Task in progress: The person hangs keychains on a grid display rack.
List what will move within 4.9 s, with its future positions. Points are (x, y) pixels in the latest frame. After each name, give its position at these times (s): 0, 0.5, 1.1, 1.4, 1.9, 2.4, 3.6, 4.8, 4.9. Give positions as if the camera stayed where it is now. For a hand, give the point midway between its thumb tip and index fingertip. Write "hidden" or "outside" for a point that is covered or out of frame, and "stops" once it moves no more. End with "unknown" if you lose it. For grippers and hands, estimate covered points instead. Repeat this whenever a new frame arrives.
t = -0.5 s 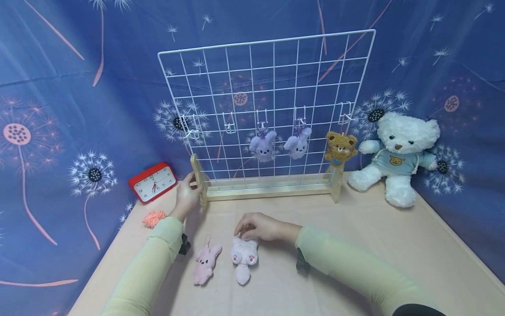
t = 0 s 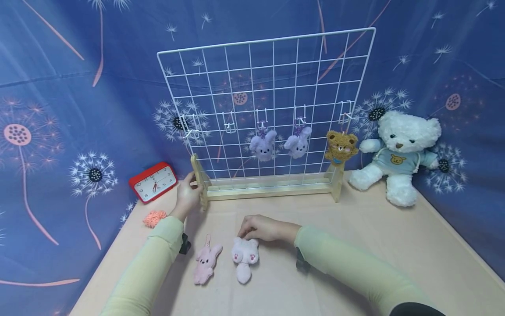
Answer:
white plush keychain with tail: (245, 255) (245, 254) (246, 254) (245, 255) (244, 253) (242, 247) (241, 202) (239, 167) (236, 165)
right hand: (245, 241) (249, 243) (251, 240) (250, 239) (245, 234) (241, 224) (242, 184) (240, 148) (239, 145)

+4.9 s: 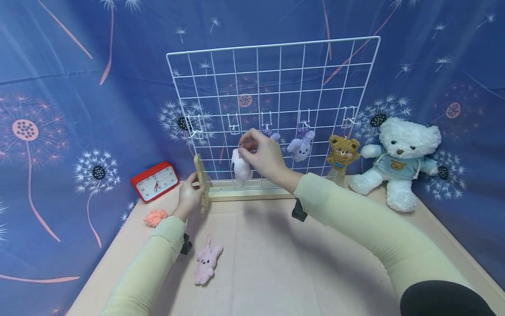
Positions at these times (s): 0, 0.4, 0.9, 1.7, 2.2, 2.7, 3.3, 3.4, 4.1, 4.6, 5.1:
white plush keychain with tail: (241, 166) (238, 162) (235, 156) (231, 153) stops
right hand: (244, 146) (242, 140) (239, 130) (234, 129) (235, 127) (236, 127) (233, 151) (232, 161) (215, 231) (215, 237) (214, 240)

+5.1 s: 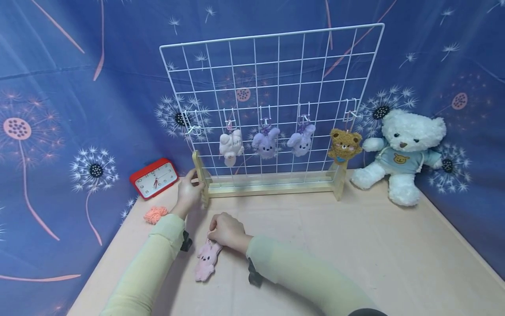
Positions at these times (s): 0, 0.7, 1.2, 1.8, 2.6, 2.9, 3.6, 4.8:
pink bunny plush keychain: (207, 261) (208, 260) (207, 261) (207, 260) (210, 257) (211, 251) (215, 226) (204, 195)
right hand: (214, 237) (215, 236) (216, 236) (215, 234) (205, 226) (205, 221) (206, 206) (198, 169)

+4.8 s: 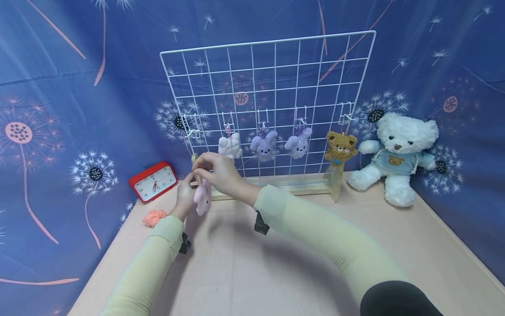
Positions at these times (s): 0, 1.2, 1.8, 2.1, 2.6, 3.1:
pink bunny plush keychain: (203, 197) (194, 173) (192, 166) (195, 164) stops
right hand: (197, 171) (186, 140) (183, 131) (187, 129) (193, 130) (193, 122)

